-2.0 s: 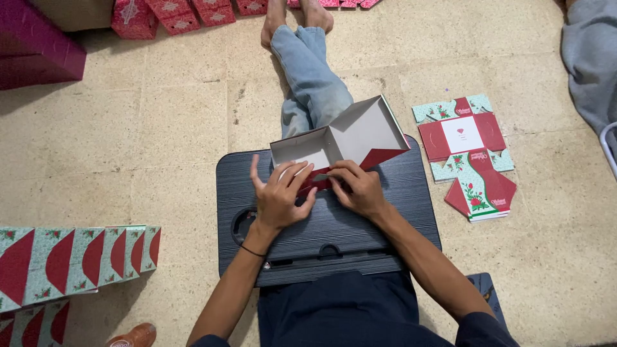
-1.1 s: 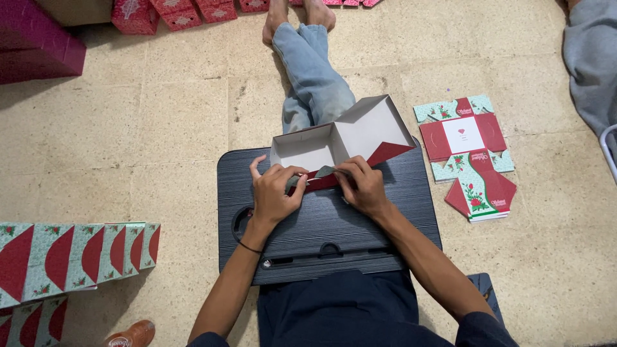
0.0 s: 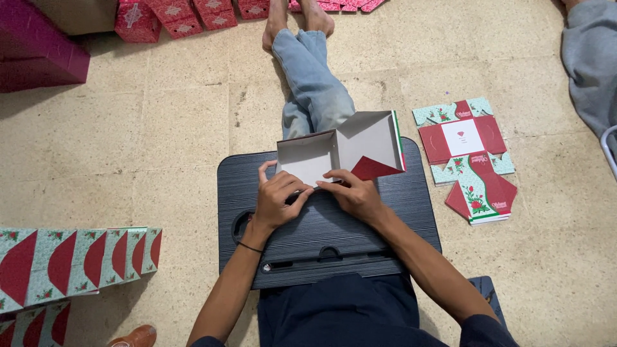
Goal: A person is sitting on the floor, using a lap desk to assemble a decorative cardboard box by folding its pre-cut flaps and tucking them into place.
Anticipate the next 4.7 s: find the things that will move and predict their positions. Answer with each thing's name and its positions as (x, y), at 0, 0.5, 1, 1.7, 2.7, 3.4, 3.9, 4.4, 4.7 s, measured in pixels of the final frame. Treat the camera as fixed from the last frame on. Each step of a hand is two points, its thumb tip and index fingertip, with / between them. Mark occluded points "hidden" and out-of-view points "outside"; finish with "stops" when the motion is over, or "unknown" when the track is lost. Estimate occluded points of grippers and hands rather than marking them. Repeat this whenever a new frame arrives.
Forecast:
red and mint floral cardboard box: (336, 154) (345, 148) (343, 150) (325, 156) (312, 161) (315, 172) (315, 172) (313, 162) (314, 168)
left hand: (311, 187)/(309, 189) (307, 189)/(304, 188) (302, 179)/(295, 173) (303, 190)/(302, 166) (282, 173)/(279, 152) (282, 171)/(283, 149) (285, 169)/(281, 169) (284, 169)/(279, 145) (284, 171)/(275, 155)
right hand: (332, 184)/(319, 185) (338, 174)/(331, 174) (335, 179)/(327, 180) (335, 181)/(338, 182) (341, 165)/(339, 155) (342, 163)/(347, 146) (346, 165)/(349, 169) (344, 162)/(342, 161) (347, 162)/(338, 150)

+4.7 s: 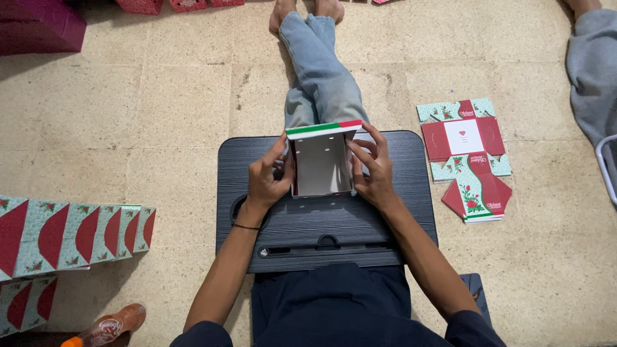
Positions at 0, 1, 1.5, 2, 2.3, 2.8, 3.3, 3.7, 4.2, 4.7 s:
left hand: (289, 160)/(283, 142) (289, 158)/(283, 142) (285, 159)/(290, 143) (285, 157)/(289, 140) (284, 157)/(281, 145) (284, 159)/(291, 153) (280, 160)/(290, 158) (294, 170)/(284, 130) (301, 183)/(289, 131) (300, 178)/(289, 129)
right hand: (355, 155)/(348, 141) (354, 155)/(363, 152) (353, 156)/(358, 157) (347, 159)/(354, 158) (348, 158)/(360, 156) (350, 157)/(359, 142) (350, 160)/(342, 157) (340, 166)/(346, 135) stops

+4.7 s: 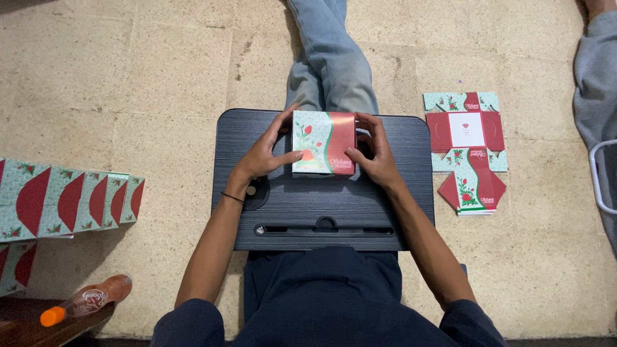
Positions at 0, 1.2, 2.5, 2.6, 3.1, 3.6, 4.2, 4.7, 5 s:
red and mint floral cardboard box: (324, 144) (330, 183) (327, 141) (327, 136) (319, 155) (325, 135) (310, 131) (317, 129) (328, 143)
left hand: (305, 158)/(297, 105) (314, 157)/(313, 149) (280, 120)/(289, 120) (281, 124)/(285, 114) (323, 184)/(311, 138) (329, 175)/(330, 168) (325, 159)/(325, 162) (271, 135)/(277, 114) (307, 152)/(296, 118)
right hand: (345, 150)/(358, 112) (341, 159)/(336, 153) (344, 156)/(356, 132) (348, 150)/(358, 133) (357, 143)/(352, 133) (347, 157)/(352, 145) (336, 152)/(333, 156) (356, 135)/(350, 129) (356, 140)/(351, 115)

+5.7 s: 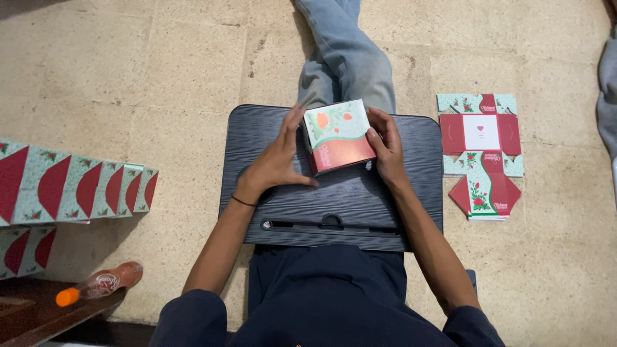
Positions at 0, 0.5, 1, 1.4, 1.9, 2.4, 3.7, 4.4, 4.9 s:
red and mint floral cardboard box: (339, 136) (333, 137) (115, 126) (15, 147) outside outside outside hidden hidden
left hand: (322, 190)/(305, 106) (317, 186)/(305, 117) (162, 182)/(40, 152) unknown
right hand: (370, 129)/(371, 107) (376, 125)/(366, 110) (375, 123)/(364, 110) (370, 126)/(363, 112) (370, 127)/(363, 112) (368, 127)/(363, 112) (365, 128)/(360, 113) (358, 131)/(359, 112) (348, 136)/(351, 118)

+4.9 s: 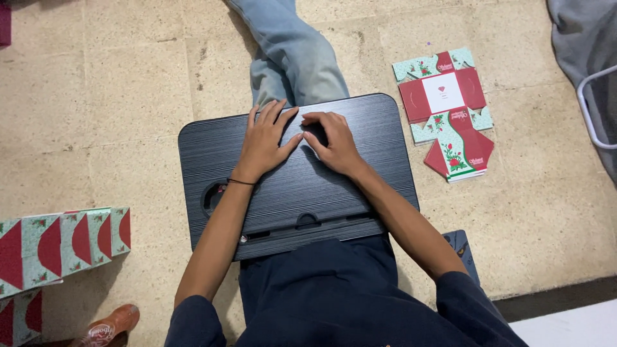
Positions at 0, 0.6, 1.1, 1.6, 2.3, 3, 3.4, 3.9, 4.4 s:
flat floral die-cut box blank: (447, 111) (447, 111) (447, 125) (448, 125) (510, 30) (336, 140) (291, 169) (258, 173) (254, 172)
left hand: (304, 136)/(298, 109) (302, 142)/(298, 116) (303, 143)/(300, 117) (303, 142)/(300, 116) (303, 143)/(299, 117) (276, 136)/(277, 119) (219, 174)/(218, 141) (249, 187)/(245, 167) (297, 194)/(291, 167)
right hand: (303, 135)/(302, 117) (371, 110)/(385, 93) (408, 128)/(420, 121) (415, 129)/(416, 135) (556, 32)/(547, 33) (378, 171)/(379, 172) (334, 225)/(332, 235) (357, 183)/(362, 170) (340, 191)/(336, 168)

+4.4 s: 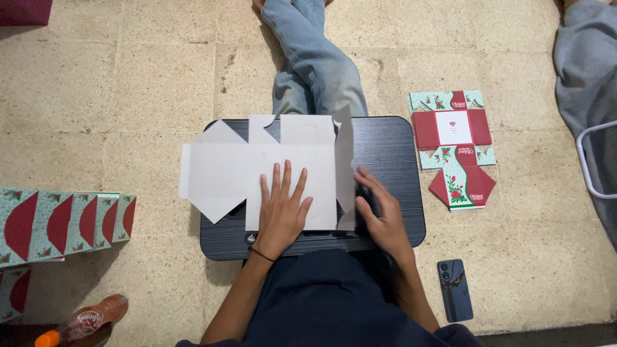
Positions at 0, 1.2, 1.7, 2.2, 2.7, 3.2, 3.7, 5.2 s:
left hand: (311, 197)/(307, 171) (319, 203)/(316, 175) stops
right hand: (356, 197)/(354, 175) (320, 144)/(321, 118) stops

